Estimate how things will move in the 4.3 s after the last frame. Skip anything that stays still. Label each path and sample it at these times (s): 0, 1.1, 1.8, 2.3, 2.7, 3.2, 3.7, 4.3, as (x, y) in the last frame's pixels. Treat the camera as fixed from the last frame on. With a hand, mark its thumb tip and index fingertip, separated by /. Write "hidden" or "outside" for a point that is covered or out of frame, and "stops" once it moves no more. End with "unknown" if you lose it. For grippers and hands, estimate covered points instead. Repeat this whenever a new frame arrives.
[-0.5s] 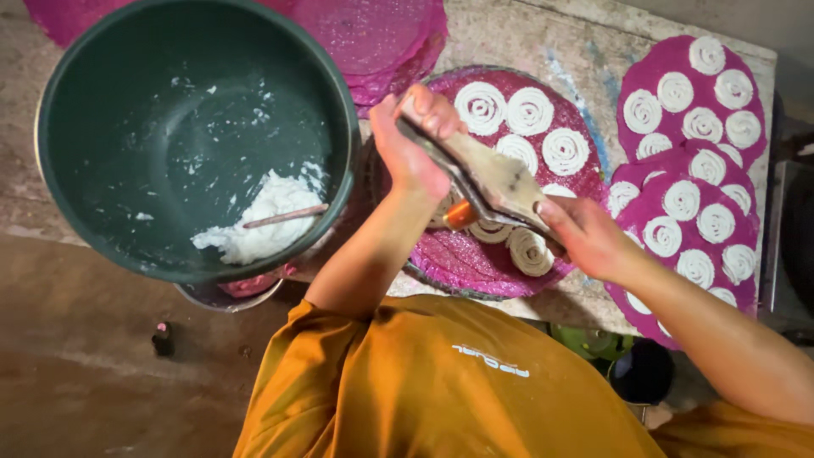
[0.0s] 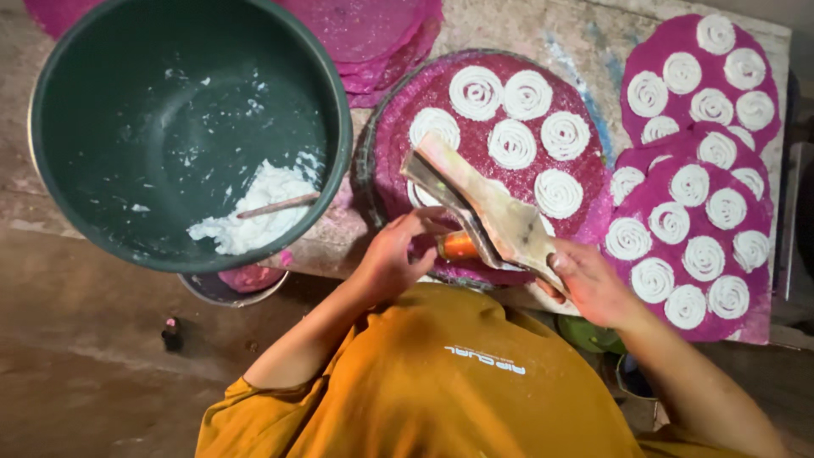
wooden dough press with copper nozzle: (490, 219) (605, 199) (599, 203) (635, 186) (572, 59) (547, 72) stops
dark pink round mesh mat with nine dough spirals: (493, 165) (493, 165) (493, 165) (493, 165) (493, 165) (466, 197) (479, 205) (738, 265)
left hand: (432, 251)/(442, 226) (462, 189)/(468, 165) (460, 177)/(469, 162) (280, 189)/(276, 186) (369, 217)/(373, 201) (367, 194)/(350, 158) (359, 182)/(352, 178) (621, 173)/(618, 167)
right hand: (555, 252)/(526, 266) (621, 260)/(573, 257) (613, 260)/(565, 260) (639, 249)/(593, 238) (578, 95)/(611, 93) (581, 175)/(583, 172) (567, 189)/(573, 185) outside

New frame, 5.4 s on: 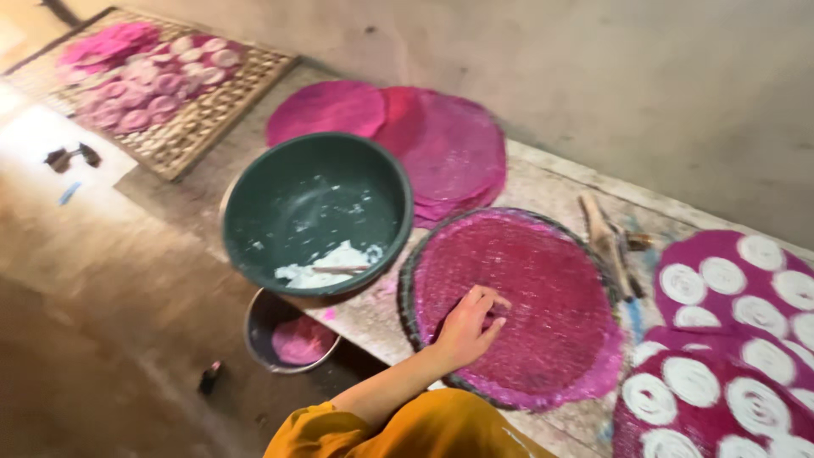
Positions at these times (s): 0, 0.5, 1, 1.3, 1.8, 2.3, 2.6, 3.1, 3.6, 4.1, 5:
wooden dough press with copper nozzle: (608, 244) (608, 244) (608, 244) (608, 244) (608, 244) (608, 244) (583, 227) (339, 293) (267, 304) (222, 231) (202, 235)
small wooden spatula: (337, 270) (337, 270) (337, 270) (337, 270) (337, 270) (337, 270) (337, 270) (337, 270) (337, 270) (337, 270) (299, 279)
left hand: (501, 321)/(506, 305) (402, 298)/(403, 282) (331, 278)/(334, 263) (336, 270)/(339, 256) (413, 300)/(422, 288) (440, 285)/(447, 274) (421, 276)/(425, 261) (320, 307)/(348, 276) (252, 276)/(247, 286) (197, 236)/(216, 232) (154, 225)/(193, 191)
right hand: (599, 313)/(607, 309) (500, 276)/(509, 268) (433, 248)/(441, 238) (436, 246)/(447, 234) (493, 255)/(508, 243) (584, 250)/(603, 233) (582, 237)/(605, 225) (346, 302)/(350, 252) (259, 282)/(270, 292) (238, 166)/(218, 147) (282, 279)/(272, 269)

